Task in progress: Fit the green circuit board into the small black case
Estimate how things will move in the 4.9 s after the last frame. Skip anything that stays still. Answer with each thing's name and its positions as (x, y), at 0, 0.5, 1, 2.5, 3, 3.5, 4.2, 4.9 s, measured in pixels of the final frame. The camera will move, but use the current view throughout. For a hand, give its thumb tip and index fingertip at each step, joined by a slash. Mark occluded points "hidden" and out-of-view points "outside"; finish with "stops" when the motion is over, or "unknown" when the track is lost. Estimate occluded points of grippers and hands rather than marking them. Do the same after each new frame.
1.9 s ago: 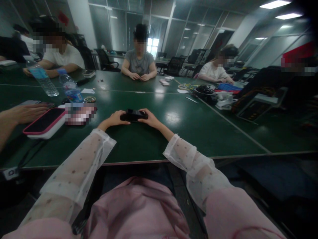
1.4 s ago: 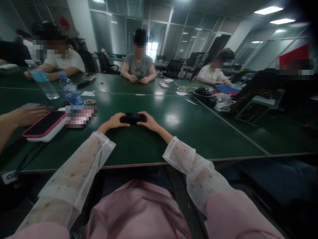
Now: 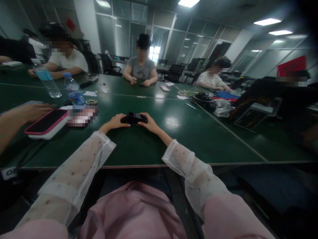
small black case: (135, 118) (143, 111) (152, 111) (149, 114) (138, 115) (135, 118) stops
right hand: (139, 123)/(140, 115) (144, 116)/(147, 109) (152, 115)/(158, 110) (150, 118)/(154, 112) (141, 120)/(143, 111) (139, 123)/(139, 113) stops

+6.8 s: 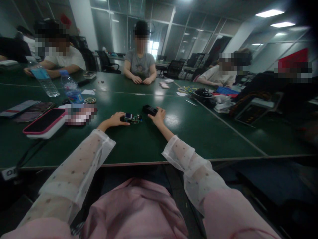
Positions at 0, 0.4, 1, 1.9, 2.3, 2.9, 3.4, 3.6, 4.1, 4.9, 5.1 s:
small black case: (151, 111) (142, 106) (134, 116) (132, 118) (133, 117) (138, 111) (150, 108) (149, 111) stops
right hand: (149, 115)/(156, 108) (144, 112)/(148, 105) (138, 122)/(138, 112) (137, 125)/(137, 114) (137, 123)/(138, 114) (140, 117)/(143, 108) (151, 113)/(155, 106) (150, 116)/(154, 109) stops

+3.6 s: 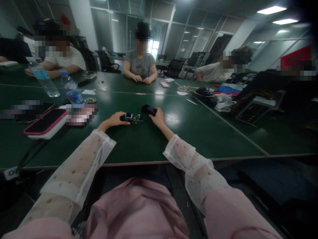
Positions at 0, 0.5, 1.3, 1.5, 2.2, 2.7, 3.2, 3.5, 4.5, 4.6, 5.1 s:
small black case: (150, 111) (150, 111) (150, 111) (150, 111) (150, 111) (149, 111) (146, 104) (138, 111) (134, 117) stops
left hand: (129, 123)/(129, 116) (127, 122)/(129, 115) (126, 118)/(127, 113) (126, 118)/(127, 113) (130, 118)/(126, 112) (132, 123)/(133, 113) stops
right hand: (150, 115)/(154, 108) (149, 115)/(155, 108) (151, 115)/(154, 108) (150, 115)/(154, 108) (151, 115)/(154, 108) (150, 115)/(154, 109) (147, 109)/(151, 102) (140, 117)/(142, 107) (138, 124)/(139, 114) stops

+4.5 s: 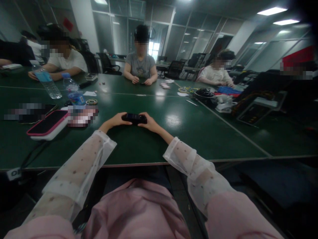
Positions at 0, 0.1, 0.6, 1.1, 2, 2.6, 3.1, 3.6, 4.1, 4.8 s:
small black case: (135, 118) (135, 118) (135, 118) (135, 118) (150, 108) (149, 111) (149, 112) (143, 108) (135, 118) (134, 118)
right hand: (139, 125)/(139, 115) (139, 125)/(139, 115) (139, 125)/(139, 115) (138, 125)/(139, 115) (150, 113)/(155, 107) (149, 114)/(153, 106) (150, 114)/(154, 106) (144, 114)/(147, 106) (139, 124)/(139, 114) (138, 125)/(138, 114)

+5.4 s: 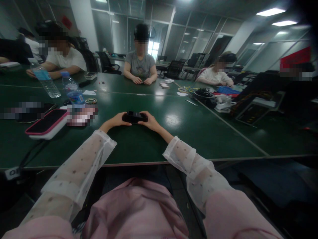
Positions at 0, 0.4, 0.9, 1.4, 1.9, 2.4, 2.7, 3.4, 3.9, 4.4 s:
small black case: (135, 117) (135, 117) (140, 110) (155, 106) (154, 110) (154, 110) (154, 110) (154, 110) (149, 106) (138, 112)
right hand: (139, 123)/(140, 114) (138, 122)/(140, 113) (141, 117)/(144, 107) (154, 111)/(160, 105) (154, 109)/(161, 107) (156, 108)/(160, 107) (155, 109)/(160, 108) (152, 112)/(158, 109) (149, 110)/(154, 105) (140, 117)/(141, 108)

